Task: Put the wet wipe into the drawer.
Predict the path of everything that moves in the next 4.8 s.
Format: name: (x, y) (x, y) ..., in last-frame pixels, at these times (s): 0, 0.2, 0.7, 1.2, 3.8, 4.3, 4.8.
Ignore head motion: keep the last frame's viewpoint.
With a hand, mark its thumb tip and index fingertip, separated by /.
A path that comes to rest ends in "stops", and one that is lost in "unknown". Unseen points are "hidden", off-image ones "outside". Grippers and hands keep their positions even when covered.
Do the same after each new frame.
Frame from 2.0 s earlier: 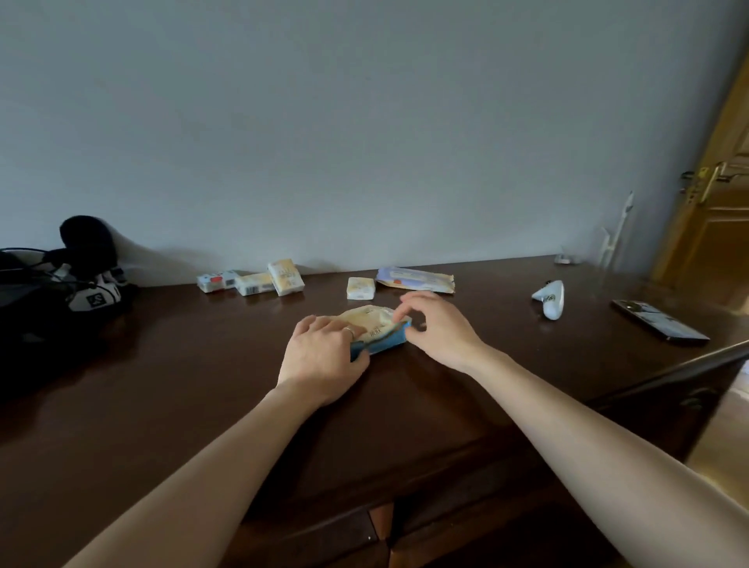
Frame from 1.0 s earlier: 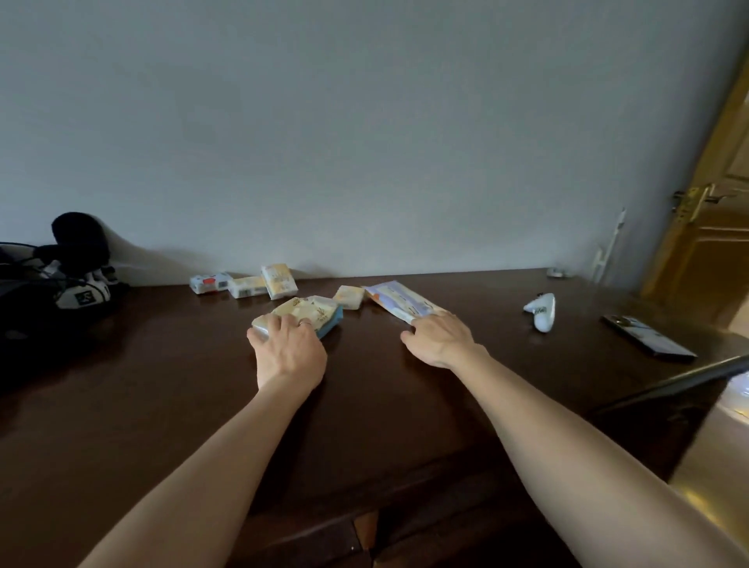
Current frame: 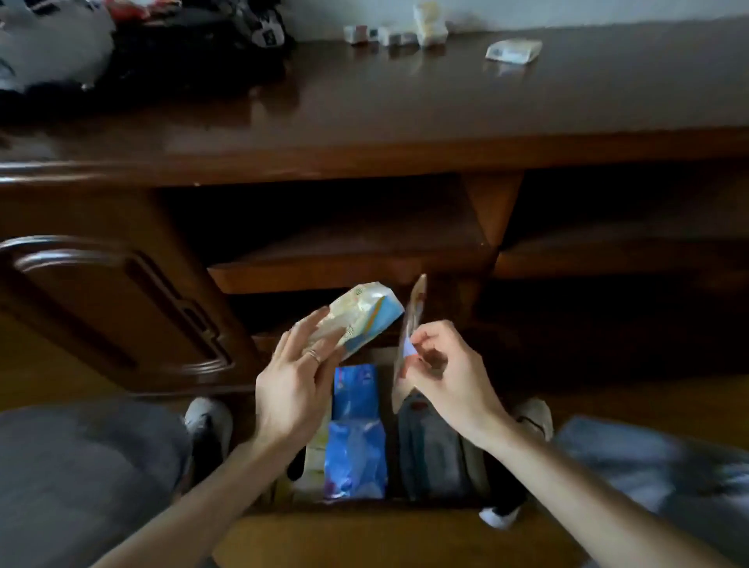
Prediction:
yellow and blue soft tissue pack: (358, 316) (337, 333) (292, 390) (290, 361) (432, 441) (410, 408) (337, 402)
pastel wet wipe pack with white lid: (410, 340) (392, 408) (365, 372) (388, 350) (413, 405) stops
teal and white wet wipe pack: (439, 451) (439, 451) (439, 451) (439, 451) (511, 420) (455, 409) (432, 455)
left hand: (338, 347)/(342, 327) (320, 358)/(321, 348) (274, 398)/(285, 402) (279, 375)/(291, 371) (413, 434)/(411, 444) (384, 400)/(392, 411) (317, 401)/(316, 399)
right hand: (409, 366)/(413, 343) (424, 365)/(416, 350) (419, 357)/(408, 347) (417, 389)/(413, 375) (509, 409)/(507, 388) (462, 390)/(462, 392) (437, 441)/(426, 410)

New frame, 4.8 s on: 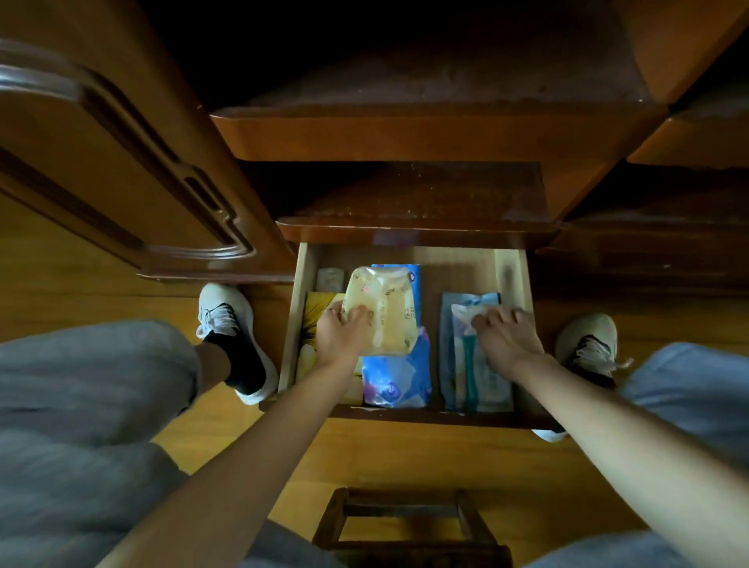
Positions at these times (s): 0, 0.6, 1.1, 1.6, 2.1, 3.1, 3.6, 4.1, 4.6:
yellow and blue soft tissue pack: (382, 308) (438, 281) (465, 274) (462, 273) (396, 315) (400, 318) (448, 309) (462, 290) (465, 263)
crumpled blue soft tissue pack: (396, 375) (396, 375) (396, 375) (396, 347) (375, 341) (396, 353) (442, 345) (451, 326) (452, 283)
left hand: (359, 305)/(357, 303) (377, 293)/(361, 285) (392, 363)/(380, 319) (376, 318)/(363, 314) (336, 291)/(352, 310) (383, 324)/(370, 320) (432, 304)/(419, 307) (440, 294)/(424, 290) (405, 308)/(387, 292)
right hand: (487, 354)/(478, 320) (454, 289)/(452, 287) (484, 284)/(482, 274) (488, 270)/(482, 274) (425, 307)/(412, 296) (414, 316)/(417, 310) (460, 323)/(461, 314) (464, 290)/(468, 297) (474, 270)/(467, 264)

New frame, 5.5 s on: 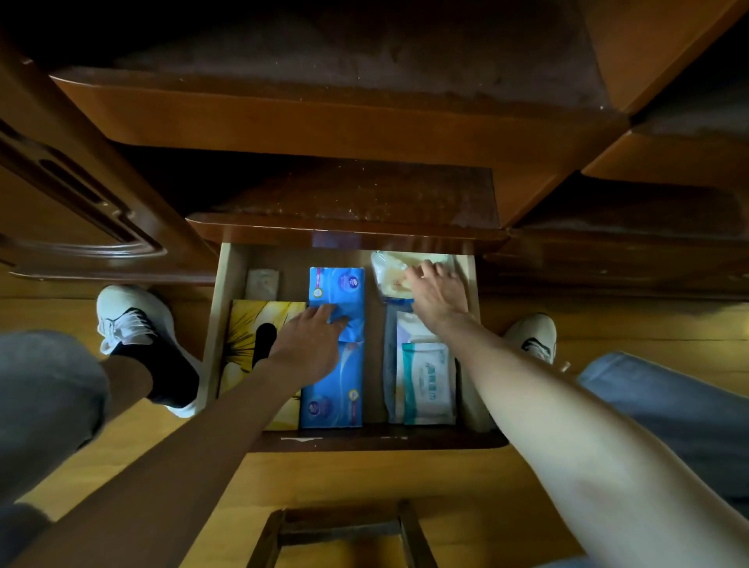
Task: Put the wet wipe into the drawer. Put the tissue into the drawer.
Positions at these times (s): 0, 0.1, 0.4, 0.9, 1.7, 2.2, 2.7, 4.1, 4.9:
crumpled blue soft tissue pack: (400, 300) (399, 300) (398, 283) hidden hidden hidden hidden hidden hidden
yellow and white pocket tissue pack: hidden hidden hidden hidden hidden hidden outside (232, 304) (227, 347)
yellow and white pocket tissue pack: hidden hidden hidden hidden hidden hidden outside (348, 276) (242, 364)
right hand: (425, 299)/(412, 266) (426, 298)/(411, 265) (425, 293)/(414, 256) (402, 290)/(414, 263) (416, 301)/(409, 285) unknown

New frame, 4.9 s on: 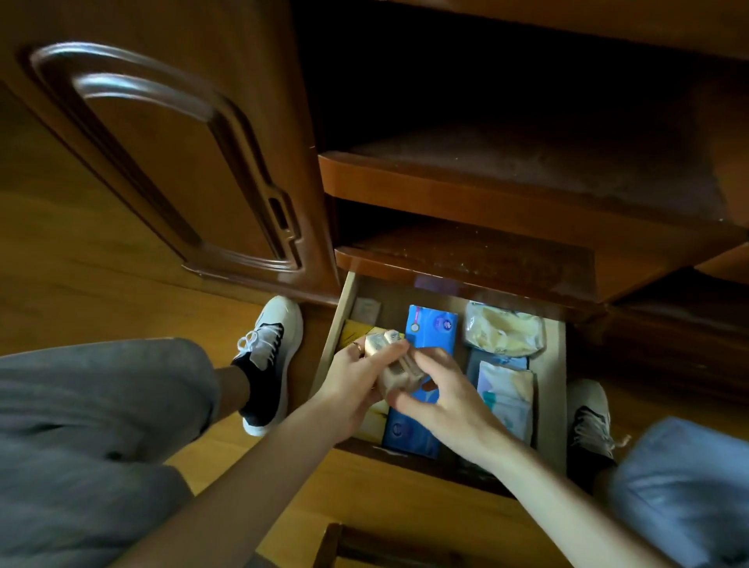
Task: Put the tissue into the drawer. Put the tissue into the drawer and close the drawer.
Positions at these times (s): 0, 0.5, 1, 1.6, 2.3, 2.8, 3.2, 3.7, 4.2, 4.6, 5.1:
yellow and white pocket tissue pack: (380, 351) (374, 371) (374, 354) (378, 301) (367, 307) stops
yellow and white pocket tissue pack: (399, 365) (392, 371) (382, 354) (378, 299) hidden hidden hidden hidden hidden hidden hidden
left hand: (409, 344)/(399, 345) (392, 338)/(404, 352) (368, 321)/(394, 344) (323, 359)/(325, 359) (330, 361)/(318, 354) (325, 358)/(323, 360) (454, 256)/(479, 229) outside outside outside outside
right hand: (385, 392)/(387, 360) (373, 407)/(381, 341) (373, 384)/(391, 317) (377, 319)/(390, 286) (374, 313)/(385, 297) (383, 331)/(394, 309) (575, 312)/(553, 290) outside outside outside outside

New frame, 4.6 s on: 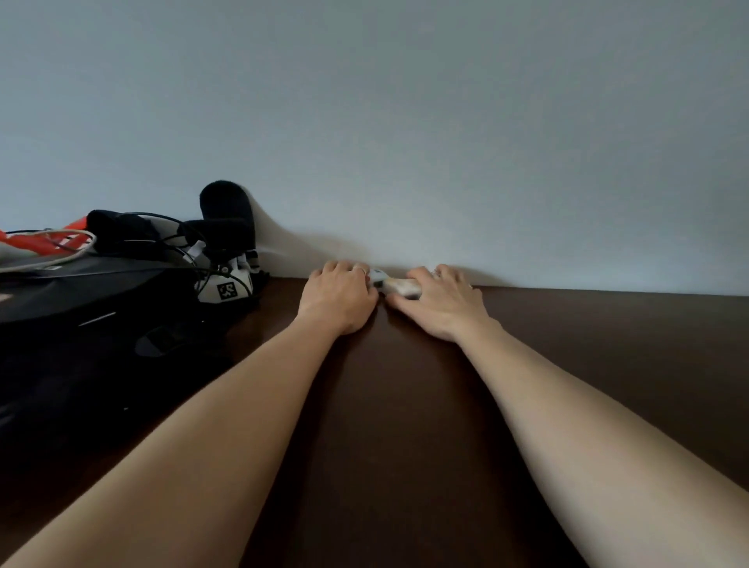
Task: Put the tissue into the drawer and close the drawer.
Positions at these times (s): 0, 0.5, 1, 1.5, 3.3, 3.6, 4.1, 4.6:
blue pocket tissue pack with red mark: (372, 278) (375, 311) outside hidden hidden outside outside outside
pair of pale pocket tissue packs: (406, 286) (421, 333) hidden hidden hidden outside outside outside
left hand: (371, 282)/(362, 273) (369, 307)/(356, 301) outside/(298, 541) unknown
right hand: (387, 292)/(408, 278) (403, 349)/(427, 326) unknown

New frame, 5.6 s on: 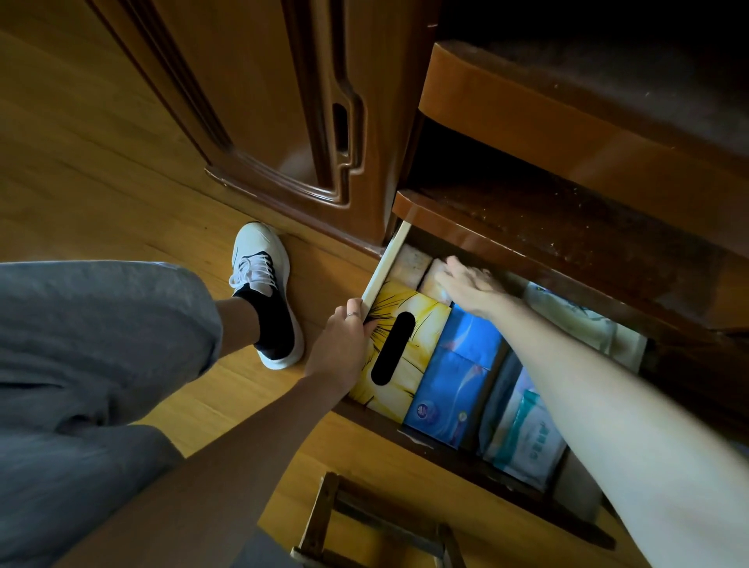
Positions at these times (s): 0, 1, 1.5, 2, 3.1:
pair of pale pocket tissue packs: (438, 281) (454, 291) (454, 291) hidden hidden
wooden drawer: (480, 375) (472, 365) (472, 360) (506, 298) (512, 283)
left hand: (373, 316)/(362, 310) (383, 434)/(397, 410) (395, 431)/(401, 412) (449, 288)/(495, 226) (459, 250)/(494, 214)
right hand: (443, 273)/(447, 275) (513, 502)/(518, 473) (516, 492)/(519, 459) (571, 362)/(623, 293) (586, 328)/(624, 287)

